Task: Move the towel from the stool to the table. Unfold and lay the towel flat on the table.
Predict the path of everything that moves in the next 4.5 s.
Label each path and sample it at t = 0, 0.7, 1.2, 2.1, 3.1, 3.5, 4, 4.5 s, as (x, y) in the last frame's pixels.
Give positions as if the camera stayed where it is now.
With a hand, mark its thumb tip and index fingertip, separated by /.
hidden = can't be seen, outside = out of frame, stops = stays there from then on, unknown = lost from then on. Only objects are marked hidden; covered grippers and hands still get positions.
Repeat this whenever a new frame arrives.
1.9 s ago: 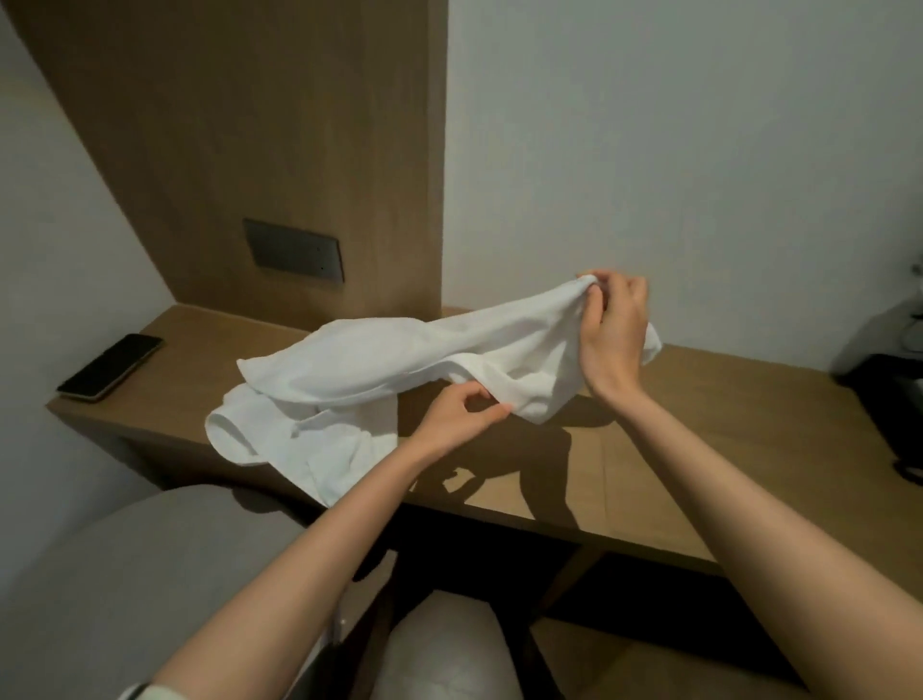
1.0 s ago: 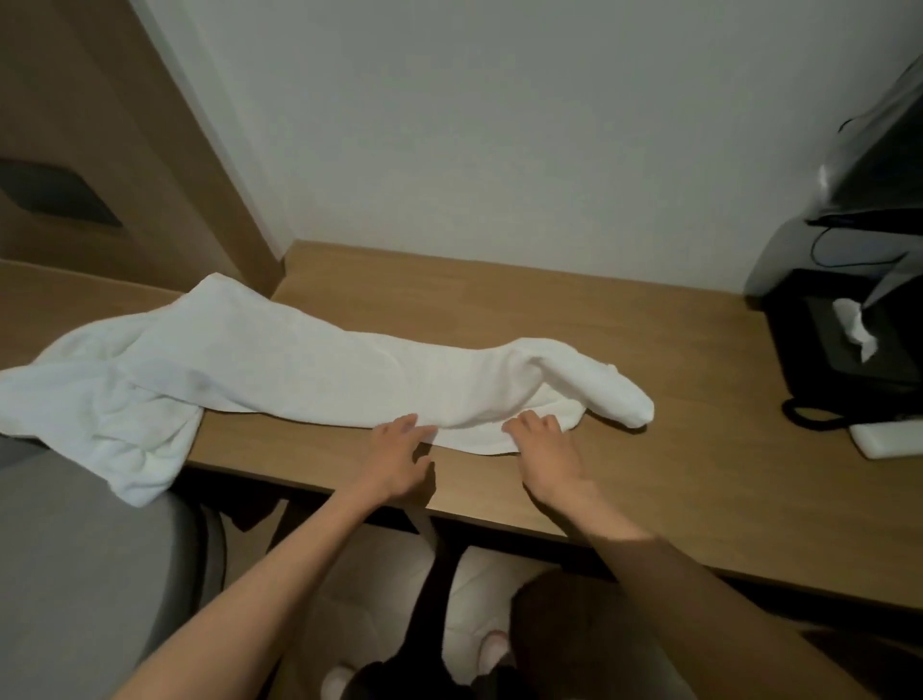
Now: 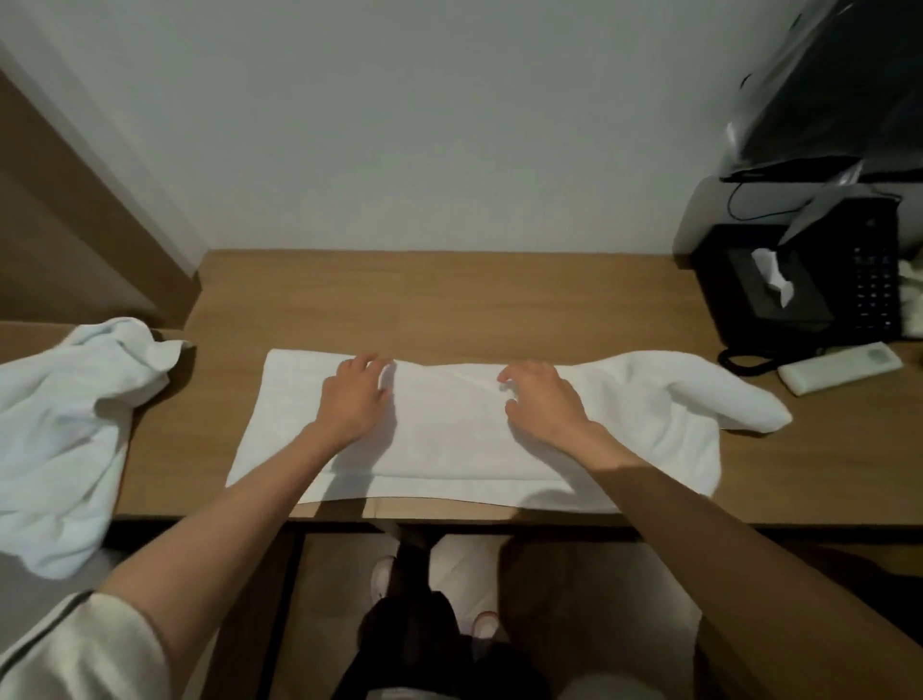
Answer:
white towel: (483, 430) (465, 427) (474, 444) (459, 354) (452, 340) (413, 362) (414, 382) (404, 376)
left hand: (385, 383)/(386, 354) (309, 414)/(330, 403) (319, 425)/(326, 382) (275, 236)/(267, 239) (320, 373)/(308, 337) (257, 416)/(253, 383) (282, 314)/(262, 287) (286, 307)/(267, 280)
right hand: (517, 397)/(501, 374) (504, 408)/(486, 399) (507, 419)/(499, 398) (488, 242)/(486, 236) (387, 391)/(391, 349) (338, 415)/(341, 384) (343, 329)/(342, 295) (330, 327)/(356, 277)

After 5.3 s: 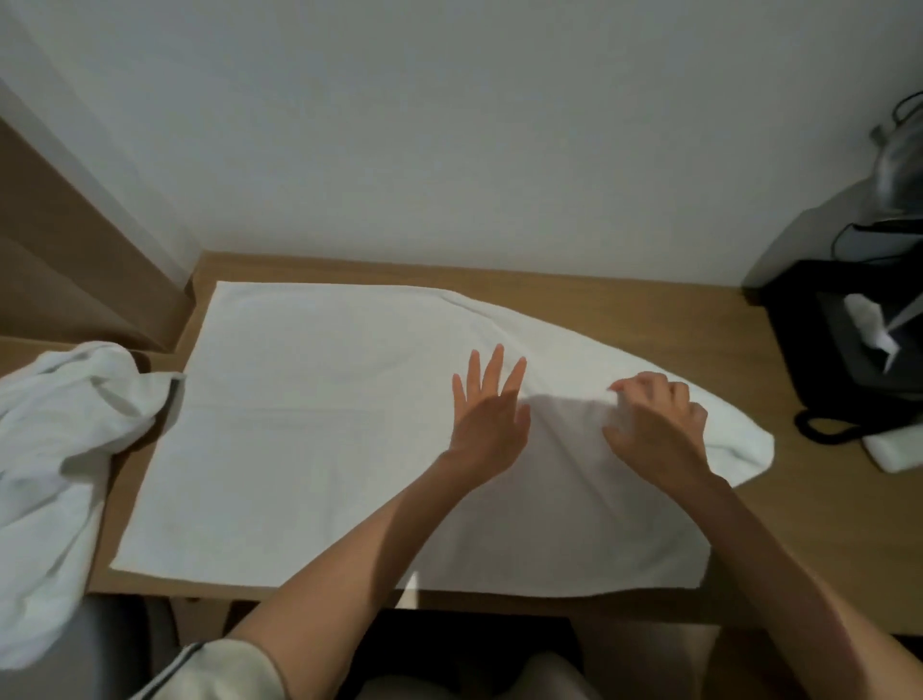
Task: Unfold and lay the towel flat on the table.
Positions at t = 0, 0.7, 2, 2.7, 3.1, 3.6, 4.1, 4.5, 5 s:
white towel: (425, 433) (466, 447) (492, 449) (479, 423) (496, 425) (499, 426) (494, 440) (503, 450) (540, 465)
left hand: (526, 399)/(521, 355) (549, 422)/(539, 406) (540, 398)/(526, 399) (589, 343)/(568, 309) (635, 380)/(626, 342) (628, 454)/(602, 407) (668, 522)/(649, 464) (670, 568)/(645, 503) (647, 572)/(634, 519)
right hand: (610, 426)/(616, 389) (654, 432)/(660, 413) (738, 337)/(743, 337) (725, 322)/(731, 313) (719, 378)/(737, 374) (782, 405)/(765, 415) (766, 503)/(773, 509) (828, 549)/(825, 544) (811, 547)/(802, 535)

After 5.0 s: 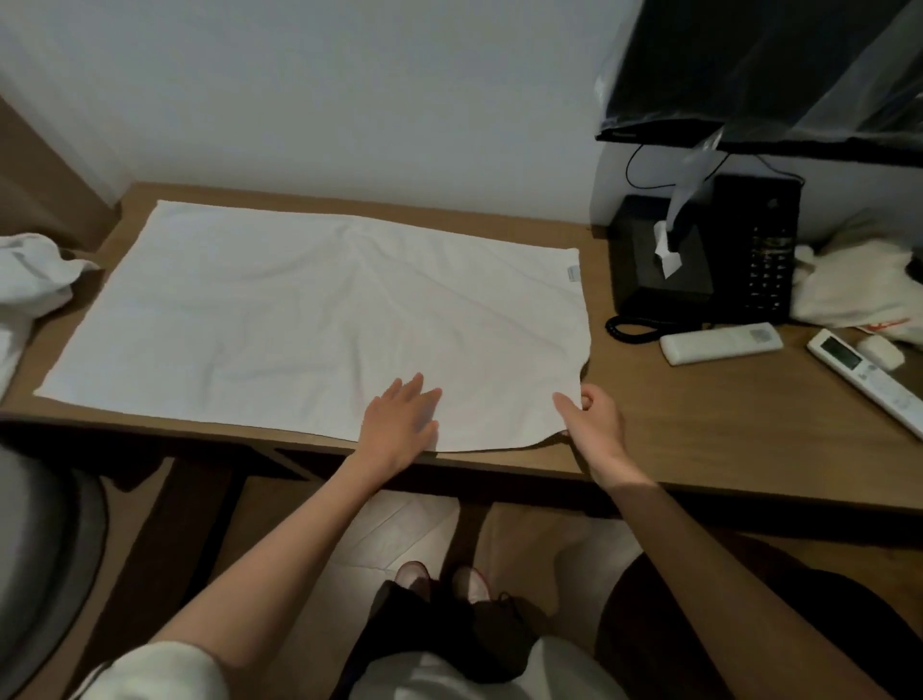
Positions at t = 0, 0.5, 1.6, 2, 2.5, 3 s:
white towel: (343, 320) (296, 324) (185, 304) (142, 293) (153, 289) (161, 294)
left hand: (434, 415)/(437, 382) (264, 401)/(254, 383) (48, 380)/(54, 386) (27, 332)/(14, 326) (57, 321)/(69, 315) (59, 318)/(72, 317)
right hand: (557, 394)/(561, 391) (422, 272)/(415, 253) (72, 343)/(84, 323) (38, 308)/(54, 295) (59, 315)/(69, 300) (59, 340)/(89, 296)

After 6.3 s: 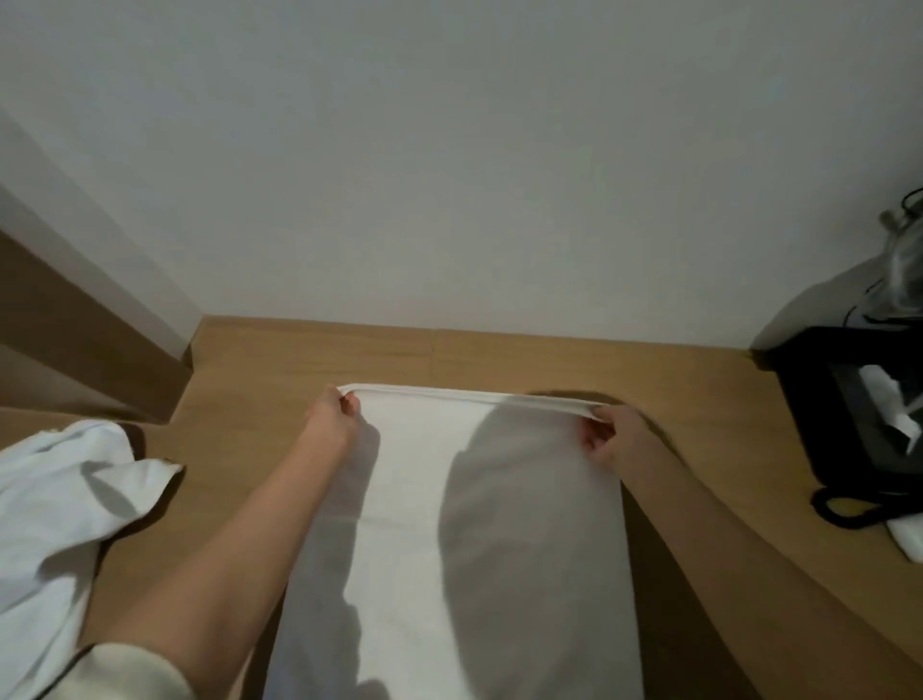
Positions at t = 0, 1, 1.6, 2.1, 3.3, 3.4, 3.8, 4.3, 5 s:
white towel: (469, 541) (468, 509) (468, 517) (470, 521) (468, 537) (469, 539) (466, 549) (455, 552) (457, 538)
left hand: (335, 384)/(335, 391) (410, 392)/(392, 358) (383, 451)/(366, 409) (439, 510)/(425, 466) (363, 612)/(369, 573) (379, 678)/(370, 593) (292, 661)/(280, 665) (255, 695)/(239, 694) (364, 638)/(364, 579)
right hand: (585, 411)/(589, 413) (539, 400)/(550, 364) (523, 457)/(529, 415) (496, 512)/(507, 466) (506, 587)/(490, 574) (483, 582)/(479, 578) (455, 609)/(463, 595) outside/(320, 680) (537, 682)/(564, 619)

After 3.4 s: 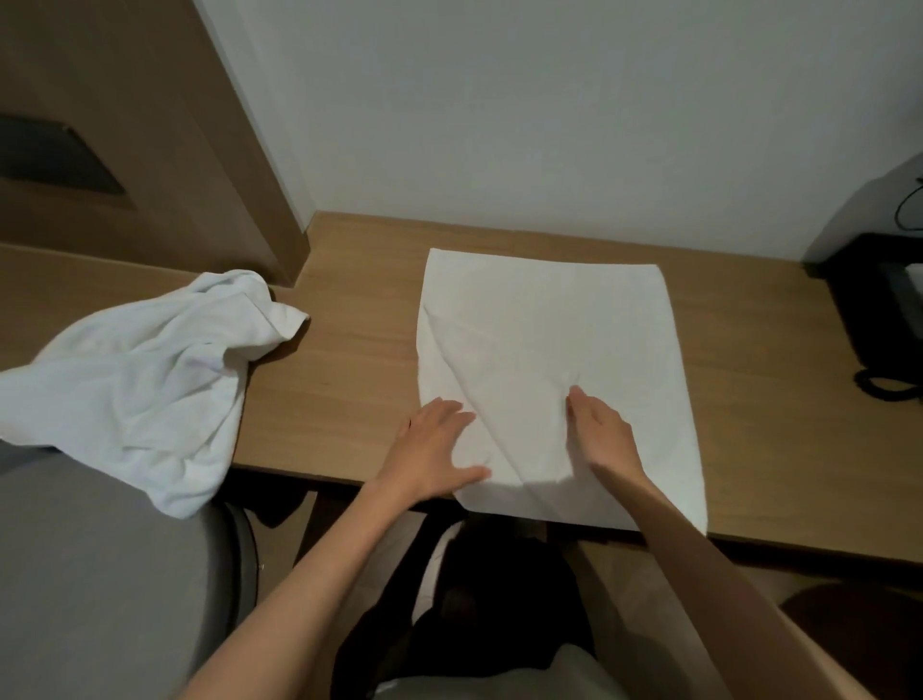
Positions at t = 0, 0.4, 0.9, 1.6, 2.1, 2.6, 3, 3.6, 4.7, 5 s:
left hand: (484, 464)/(470, 412) (414, 445)/(408, 442) (384, 470)/(373, 466) (470, 438)/(468, 397) (532, 372)/(525, 330) (487, 338)/(467, 305) (509, 294)/(498, 266) (539, 336)/(521, 303) (422, 508)/(473, 459) (372, 493)/(454, 462)
right hand: (575, 390)/(564, 404) (547, 417)/(551, 414) (470, 497)/(436, 462) (613, 480)/(636, 440) (564, 393)/(568, 355) (587, 367)/(598, 328) (567, 307)/(568, 279) (564, 343)/(574, 307) (641, 540)/(598, 483) (684, 546)/(618, 487)

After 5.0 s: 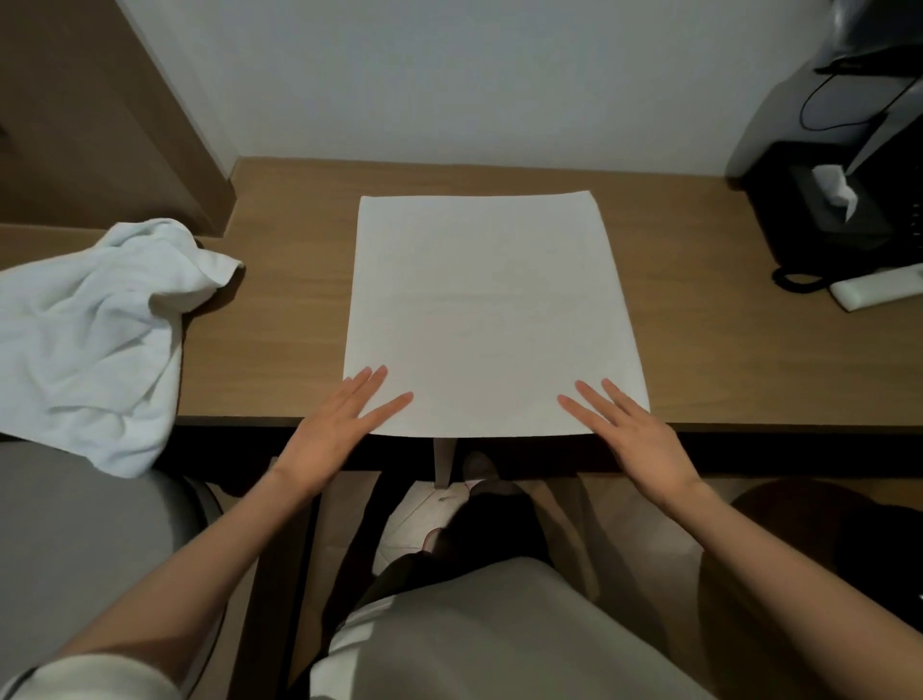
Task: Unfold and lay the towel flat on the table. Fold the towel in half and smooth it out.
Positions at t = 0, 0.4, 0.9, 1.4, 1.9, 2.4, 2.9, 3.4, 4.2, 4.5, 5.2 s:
white towel: (487, 306) (488, 298) (484, 285) (487, 294) (488, 289) (487, 282) stops
left hand: (329, 425)/(407, 383) (343, 376)/(365, 356) (331, 228)/(329, 228) (370, 204)/(370, 221) (376, 196)/(369, 208) (369, 212)/(352, 221) (365, 260)/(361, 287) (353, 277)/(335, 300) (469, 259)/(467, 226) (428, 256)/(418, 224) (376, 262)/(352, 228)
right hand: (631, 436)/(566, 390) (642, 389)/(630, 363) (650, 258)/(643, 252) (612, 219)/(605, 233) (603, 216)/(605, 230) (609, 223)/(626, 224) (618, 288)/(617, 306) (613, 292)/(616, 305) (492, 265)/(496, 227) (539, 264)/(544, 234) (575, 278)/(589, 258)

